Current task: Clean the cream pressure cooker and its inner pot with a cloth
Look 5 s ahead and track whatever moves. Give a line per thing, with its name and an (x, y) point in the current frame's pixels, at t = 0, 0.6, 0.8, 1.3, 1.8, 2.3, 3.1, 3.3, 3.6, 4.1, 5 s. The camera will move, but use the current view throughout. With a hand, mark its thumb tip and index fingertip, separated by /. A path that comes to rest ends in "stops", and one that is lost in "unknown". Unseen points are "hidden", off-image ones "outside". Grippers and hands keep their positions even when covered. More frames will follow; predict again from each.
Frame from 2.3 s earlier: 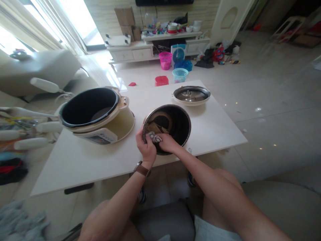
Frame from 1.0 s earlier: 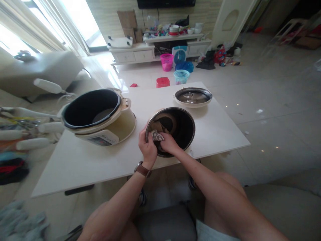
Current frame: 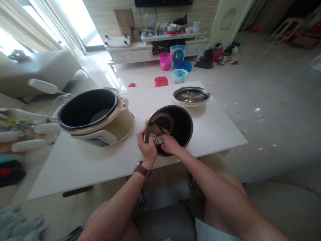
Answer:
gold inner pot with black lining: (169, 130) (163, 131) (164, 130) (164, 131) (168, 132) (167, 129) (161, 129) (161, 129) (166, 129) (162, 126) (161, 129)
beige patterned cloth: (161, 138) (159, 139) (161, 129) (157, 132) (154, 134) (165, 136) (161, 135) (162, 135) (157, 132) (163, 133) (163, 135)
left hand: (150, 134)/(147, 129) (144, 130)/(142, 121) (145, 132)/(144, 122) (145, 129)/(144, 122) (148, 131)/(148, 123) (147, 129)/(147, 123) (139, 132)/(141, 119) (141, 133)/(143, 121) (148, 136)/(149, 124) (143, 133)/(142, 123) (141, 130)/(140, 121)

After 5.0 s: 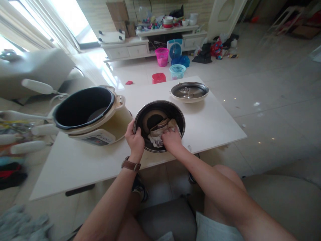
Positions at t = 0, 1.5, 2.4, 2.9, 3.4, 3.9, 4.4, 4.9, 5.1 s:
beige patterned cloth: (162, 133) (161, 134) (150, 132) (160, 132) (160, 132) (159, 134) (151, 126) (151, 131) (152, 131)
left hand: (139, 128)/(137, 119) (140, 128)/(136, 119) (139, 128)/(140, 122) (144, 130)/(144, 123) (145, 130)/(142, 121) (140, 127)/(140, 118) (142, 129)/(142, 121) (136, 132)/(134, 124) (137, 134)/(134, 126)
right hand: (164, 137)/(162, 138) (162, 139)/(161, 141) (157, 140)/(151, 138) (162, 141)/(157, 137) (163, 139)/(160, 140) (162, 141)/(159, 141) (155, 132)/(148, 128) (159, 139)/(151, 135) (159, 139)/(153, 137)

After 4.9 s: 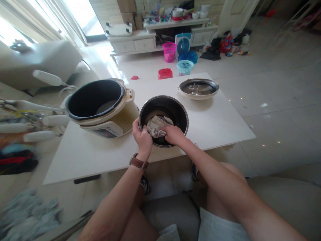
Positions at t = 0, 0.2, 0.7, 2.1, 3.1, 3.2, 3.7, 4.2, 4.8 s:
beige patterned cloth: (159, 126) (159, 126) (160, 120) (202, 101) (169, 106) (177, 101) (170, 105) (182, 100) (182, 100)
left hand: (145, 126)/(143, 118) (145, 128)/(143, 120) (146, 130)/(143, 122) (167, 143)/(160, 144) (150, 112)/(142, 127) (153, 114)/(143, 128) (150, 114)/(143, 126) (149, 114)/(143, 126) (152, 116)/(149, 126)
right hand: (166, 135)/(158, 130) (167, 135)/(160, 132) (168, 129)/(162, 126) (204, 102)/(202, 96) (181, 120)/(171, 107) (185, 116)/(179, 102) (178, 121)/(169, 109) (188, 112)/(184, 102) (188, 112)/(184, 101)

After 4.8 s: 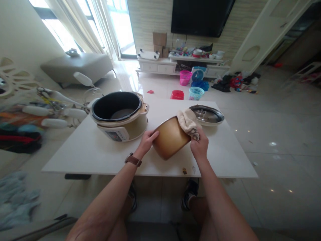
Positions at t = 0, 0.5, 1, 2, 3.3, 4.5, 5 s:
beige patterned cloth: (189, 123) (175, 130) (193, 124) (190, 125) (187, 125) (192, 125) (183, 127)
left hand: (159, 131)/(154, 139) (161, 130)/(153, 138) (159, 133)/(153, 139) (159, 134)/(153, 140) (162, 135)/(154, 141) (164, 135)/(154, 141) (165, 136)/(156, 142)
right hand: (192, 135)/(191, 125) (182, 143)/(173, 134) (194, 134)/(192, 131) (192, 134)/(190, 131) (191, 138)/(188, 127) (196, 135)/(193, 131) (189, 138)/(188, 126)

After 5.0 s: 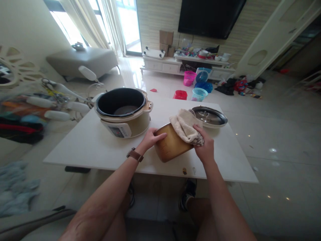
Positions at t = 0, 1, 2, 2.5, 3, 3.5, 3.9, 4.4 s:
beige patterned cloth: (187, 127) (183, 131) (173, 137) (194, 125) (189, 127) (183, 129) (194, 125) (172, 136)
left hand: (168, 134)/(158, 140) (168, 136)/(164, 137) (167, 133)/(163, 134) (169, 138)/(163, 139) (169, 137)/(160, 140) (168, 138)/(159, 140) (170, 137)/(160, 140) (166, 135)/(165, 135)
right hand: (192, 138)/(192, 126) (191, 141)/(190, 130) (184, 144)/(178, 135) (199, 136)/(200, 128) (195, 138)/(196, 129) (191, 138)/(191, 128) (200, 137)/(199, 128) (183, 144)/(176, 135)

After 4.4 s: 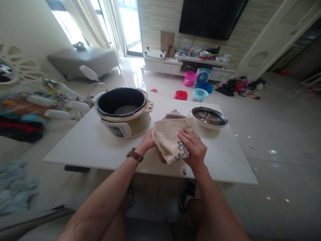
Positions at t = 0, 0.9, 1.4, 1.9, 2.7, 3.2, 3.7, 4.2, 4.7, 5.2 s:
gold inner pot with black lining: (171, 143) (177, 139) (171, 143) (176, 140) (172, 140) (176, 139) (172, 142) (177, 140) (176, 141) (171, 143)
beige patterned cloth: (172, 137) (196, 126) (173, 136) (199, 127) (183, 131) (197, 126) (175, 135) (192, 127) (196, 126) (175, 135)
left hand: (166, 135)/(165, 136) (171, 138)/(161, 141) (169, 134)/(165, 134) (167, 138)/(159, 140) (167, 137)/(162, 139) (170, 136)/(160, 140) (168, 135)/(164, 137) (170, 136)/(162, 141) stops
right hand: (183, 144)/(176, 135) (201, 137)/(201, 129) (184, 144)/(178, 134) (200, 136)/(200, 135) (190, 140)/(190, 129) (201, 136)/(200, 130) (183, 145)/(179, 135) (198, 138)/(199, 129) (200, 137)/(199, 132) (185, 143)/(182, 133)

